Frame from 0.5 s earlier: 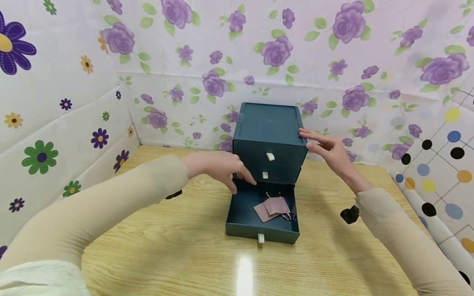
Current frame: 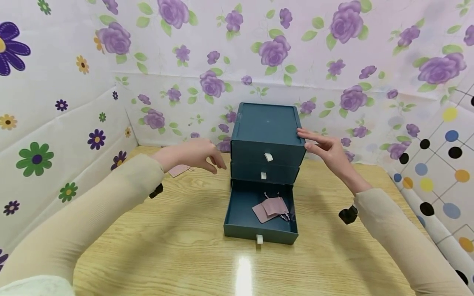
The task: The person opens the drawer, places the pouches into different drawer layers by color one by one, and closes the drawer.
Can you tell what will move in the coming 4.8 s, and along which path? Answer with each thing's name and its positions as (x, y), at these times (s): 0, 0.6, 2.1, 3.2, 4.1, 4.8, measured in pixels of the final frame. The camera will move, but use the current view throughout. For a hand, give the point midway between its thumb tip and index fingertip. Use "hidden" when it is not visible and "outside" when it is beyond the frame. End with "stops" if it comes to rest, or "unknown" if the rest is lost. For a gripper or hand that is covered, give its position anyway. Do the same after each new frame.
left hand: (219, 172) (198, 155) (182, 160) (181, 169) (181, 172) (183, 164)

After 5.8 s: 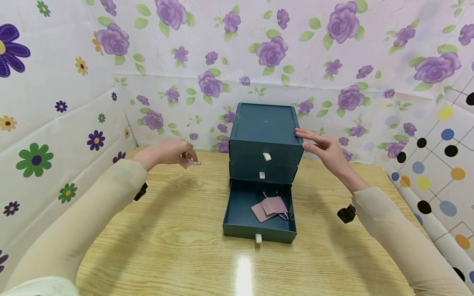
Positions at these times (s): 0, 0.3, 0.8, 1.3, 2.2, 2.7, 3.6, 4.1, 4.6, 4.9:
pink drawstring pouch: (188, 163) (195, 166) (216, 180) (242, 194) (269, 196) (274, 199) (274, 199) (270, 207) stops
left hand: (192, 163) (199, 167) (220, 182) (244, 194) (271, 195) (274, 197) (275, 199) (277, 197) (279, 198) (276, 202)

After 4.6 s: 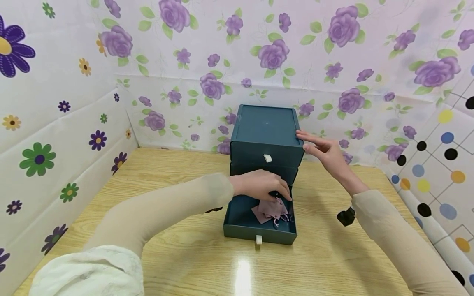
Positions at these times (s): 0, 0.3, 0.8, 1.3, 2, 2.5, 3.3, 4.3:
pink drawstring pouch: (270, 207) (270, 207) (270, 207) (270, 207) (270, 207) (270, 207) (271, 204) (270, 192)
teal drawer with white tab: (260, 218) (260, 218) (260, 218) (260, 218) (260, 218) (261, 217) (261, 214) (261, 204)
left hand: (280, 200) (276, 203) (271, 208) (265, 221) (255, 241) (254, 244) (258, 238) (257, 218)

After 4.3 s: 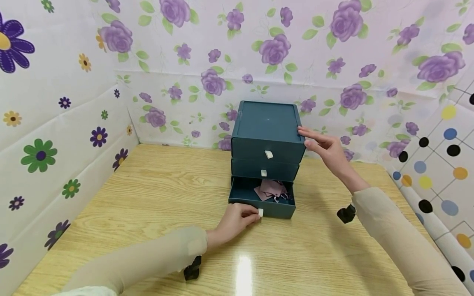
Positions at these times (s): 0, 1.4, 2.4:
teal drawer with white tab: (262, 201) (262, 190) (262, 187)
left hand: (258, 214) (258, 195) (258, 190)

